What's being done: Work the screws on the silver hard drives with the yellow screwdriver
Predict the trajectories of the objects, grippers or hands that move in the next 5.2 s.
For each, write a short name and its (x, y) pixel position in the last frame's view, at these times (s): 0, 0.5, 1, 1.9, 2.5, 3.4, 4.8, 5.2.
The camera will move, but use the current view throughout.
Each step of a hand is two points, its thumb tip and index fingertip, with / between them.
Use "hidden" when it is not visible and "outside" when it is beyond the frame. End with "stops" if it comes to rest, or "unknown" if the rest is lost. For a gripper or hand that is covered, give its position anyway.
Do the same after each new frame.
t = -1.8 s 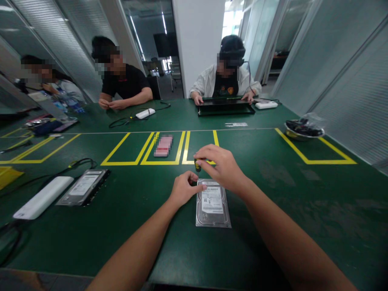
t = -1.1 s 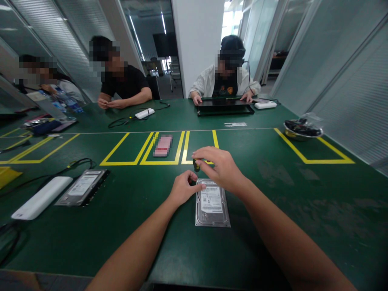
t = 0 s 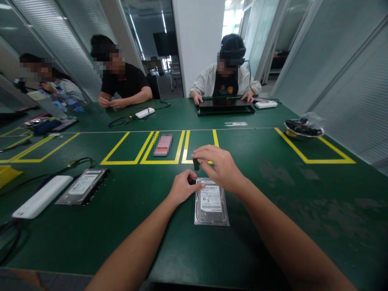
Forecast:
right hand: (201, 160)/(191, 159) (199, 160)/(192, 159) (203, 159)/(191, 158) (197, 161)/(192, 159) (197, 162)/(193, 160) (197, 163)/(194, 162) (198, 161)/(195, 159) (195, 162)/(199, 162)

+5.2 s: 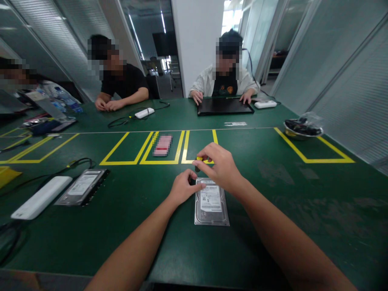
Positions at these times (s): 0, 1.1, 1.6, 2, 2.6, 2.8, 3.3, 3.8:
right hand: (195, 162)/(199, 162) (200, 160)/(192, 156) (200, 160)/(192, 157) (201, 160)/(193, 157) (201, 162)/(193, 159) (198, 161)/(195, 160) (200, 159)/(193, 157) (201, 161)/(190, 156)

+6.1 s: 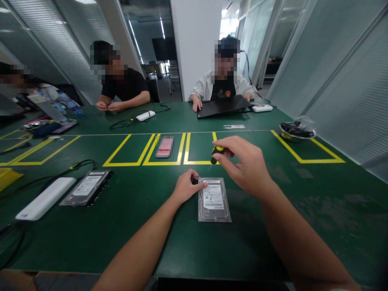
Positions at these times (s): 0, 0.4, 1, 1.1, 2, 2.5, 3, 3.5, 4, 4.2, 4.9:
yellow and black screwdriver: (215, 156) (244, 164) (242, 178) (242, 178) (241, 178) (245, 177) stops
left hand: (206, 183)/(198, 179) (197, 176)/(198, 177) (198, 177)/(199, 180) (198, 177)/(199, 180) (200, 178)/(199, 175) (208, 192)/(203, 173) (207, 191)/(203, 174) (205, 190)/(201, 172) (203, 183)/(199, 171) (201, 180)/(198, 170) (154, 177)/(150, 175)
right hand: (217, 155)/(213, 146) (243, 165)/(244, 163) (241, 181)/(242, 180) (241, 182)/(242, 180) (244, 185)/(243, 180) (244, 182)/(246, 176) (225, 230)/(217, 195) (224, 223)/(216, 195) stops

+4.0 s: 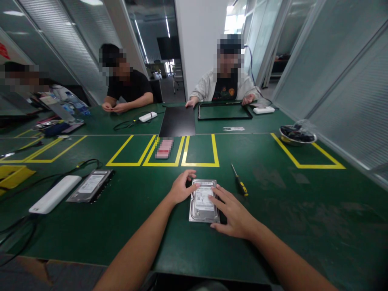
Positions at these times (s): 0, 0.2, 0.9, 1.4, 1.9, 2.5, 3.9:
left hand: (198, 185)/(195, 173) (196, 182)/(194, 172) (152, 177)/(148, 175) (121, 196)/(98, 203) (124, 196)/(104, 200) (124, 193)/(101, 196) (113, 187)/(110, 187)

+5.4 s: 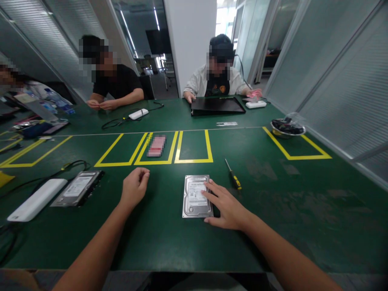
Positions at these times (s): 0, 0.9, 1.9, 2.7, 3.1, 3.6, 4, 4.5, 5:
yellow and black screwdriver: (234, 177) (234, 177) (234, 177) (234, 177) (234, 177) (234, 177) (232, 175) (245, 161) (220, 150)
left hand: (148, 174)/(149, 173) (204, 172)/(205, 174) (208, 174)/(209, 176) (206, 175)/(209, 176) (206, 174)/(208, 173) (205, 188)/(208, 187) (205, 189)/(209, 187) (206, 186)/(204, 189) (207, 186)/(207, 186)

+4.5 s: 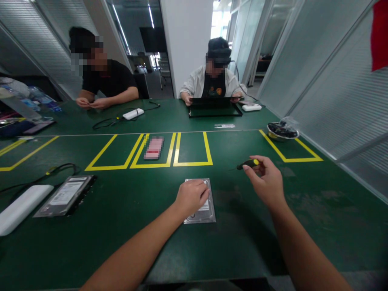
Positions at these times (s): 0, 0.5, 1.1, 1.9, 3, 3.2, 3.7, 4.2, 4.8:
yellow and black screwdriver: (247, 165) (226, 155) (216, 159) stops
left hand: (208, 190)/(205, 193) (209, 190)/(208, 190) (209, 190)/(212, 181) stops
right hand: (245, 166)/(249, 159) (226, 155)/(225, 145) (215, 156)/(213, 150) (214, 157)/(211, 152) stops

